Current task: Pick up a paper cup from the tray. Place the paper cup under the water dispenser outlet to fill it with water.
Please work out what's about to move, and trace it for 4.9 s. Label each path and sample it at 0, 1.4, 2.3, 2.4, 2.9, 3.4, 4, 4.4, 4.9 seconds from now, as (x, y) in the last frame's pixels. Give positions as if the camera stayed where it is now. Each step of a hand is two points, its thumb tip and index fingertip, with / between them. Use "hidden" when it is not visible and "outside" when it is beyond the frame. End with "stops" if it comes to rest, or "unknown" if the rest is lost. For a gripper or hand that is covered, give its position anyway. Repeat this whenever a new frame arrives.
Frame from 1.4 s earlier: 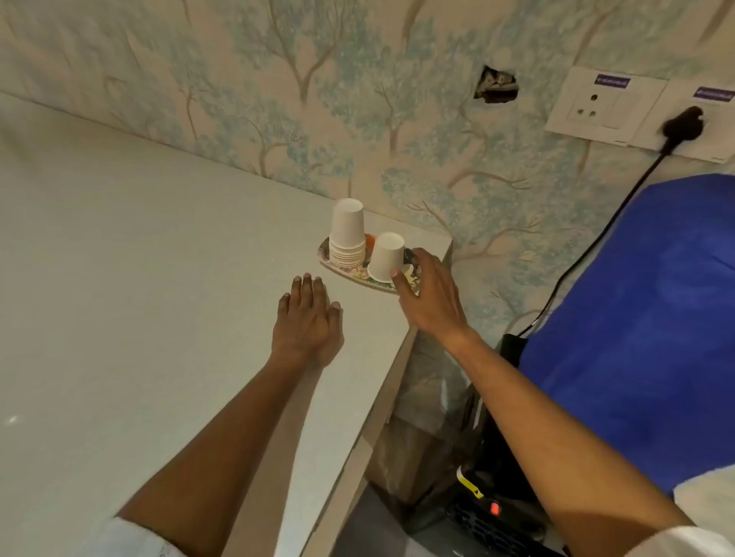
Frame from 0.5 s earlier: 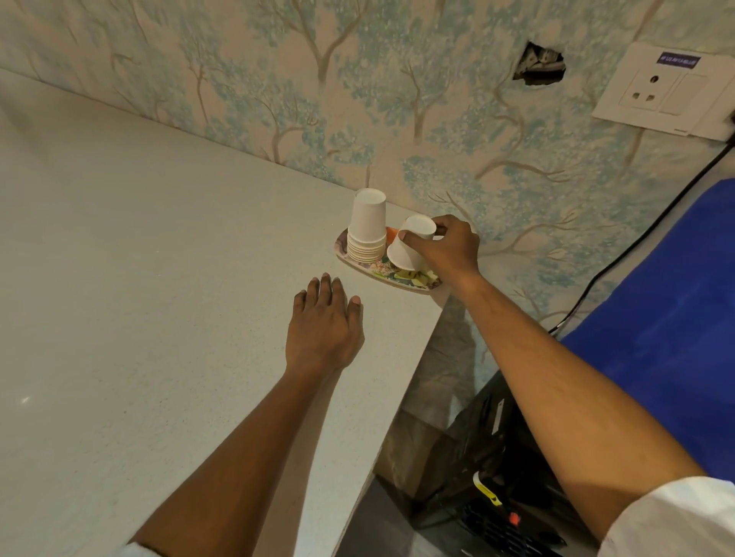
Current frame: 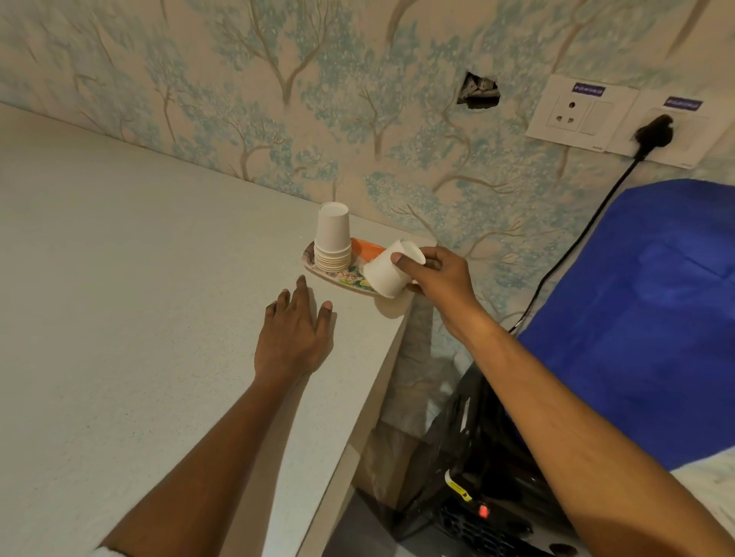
white paper cup: (394, 268) (525, 418) (531, 527) (526, 532) (502, 553) outside (495, 551) (505, 542) (507, 537)
left hand: (327, 303)/(300, 279) (546, 445)/(520, 388) (510, 550)/(517, 497) (506, 555)/(512, 505) outside/(487, 529) outside/(479, 537) (473, 556)/(477, 538) (503, 549)/(499, 534) (512, 535)/(509, 527)
right hand: (398, 258)/(411, 255) (541, 434)/(539, 395) (511, 544)/(548, 510) (501, 548)/(546, 519) outside/(515, 541) outside/(502, 551) outside/(503, 543) (488, 546)/(505, 534) (486, 539)/(505, 529)

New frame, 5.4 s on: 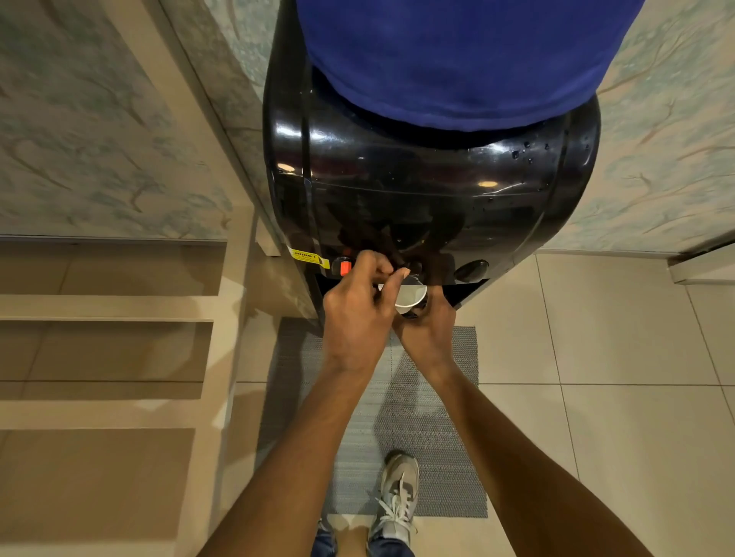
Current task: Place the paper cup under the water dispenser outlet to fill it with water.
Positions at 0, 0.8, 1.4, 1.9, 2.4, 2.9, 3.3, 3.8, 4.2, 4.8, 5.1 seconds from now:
right hand: (381, 307)/(403, 282) (377, 302)/(406, 274) (379, 303)/(401, 279) (379, 301)/(402, 275) (380, 302)/(406, 271) stops

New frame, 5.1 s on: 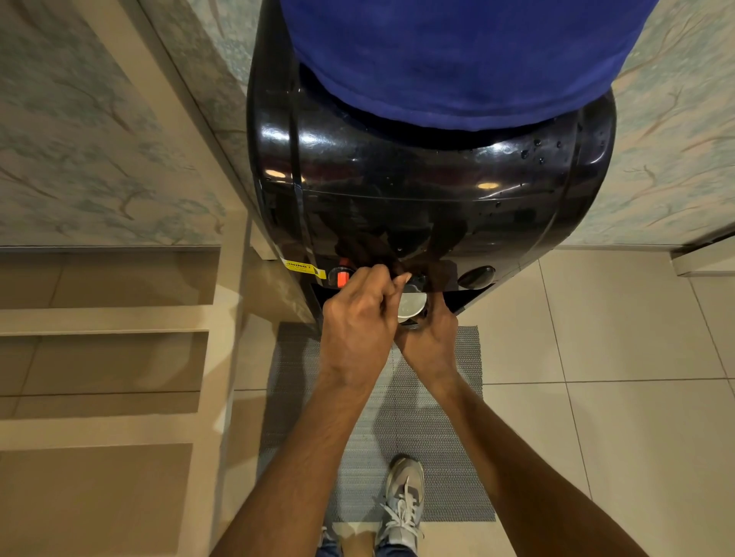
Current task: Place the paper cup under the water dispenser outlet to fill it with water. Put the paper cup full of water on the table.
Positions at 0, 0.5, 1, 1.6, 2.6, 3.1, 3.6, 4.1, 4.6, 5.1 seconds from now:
white paper cup: (407, 300) (406, 303) (404, 304) (403, 307) (372, 347) (335, 309) outside hidden hidden hidden
left hand: (395, 281)/(382, 295) (397, 294)/(379, 308) (393, 312)/(377, 316) (386, 322)/(380, 323) (350, 339)/(361, 342) (315, 311)/(328, 314) (48, 44)/(126, 90) unknown
right hand: (379, 310)/(410, 275) (382, 313)/(410, 279) (384, 321)/(412, 291) (379, 323)/(409, 293) (350, 371)/(381, 326) (296, 359)/(343, 271) unknown

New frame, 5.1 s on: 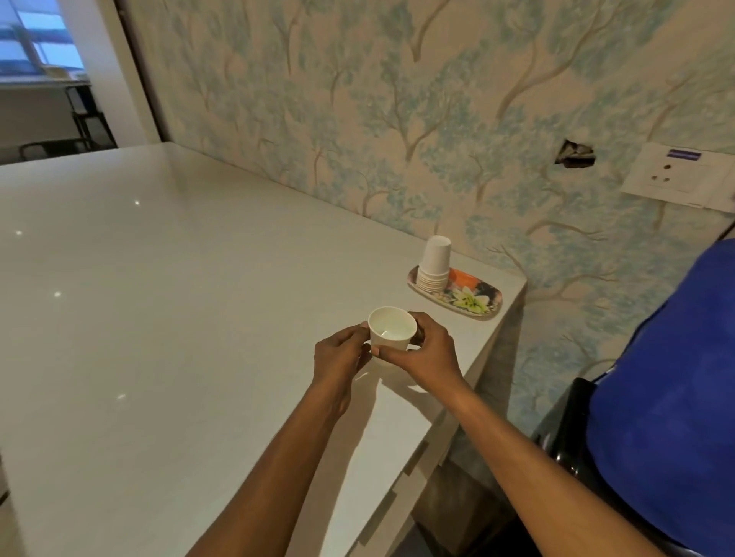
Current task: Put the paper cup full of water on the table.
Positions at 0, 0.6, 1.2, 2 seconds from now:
white paper cup: (390, 331) (365, 337) stops
left hand: (368, 333)/(369, 326) (345, 331)/(351, 334) (343, 330)/(349, 333) (328, 331)/(337, 339)
right hand: (374, 348)/(397, 318) (349, 355)/(368, 325) (350, 359)/(371, 324) (411, 341)/(407, 330)

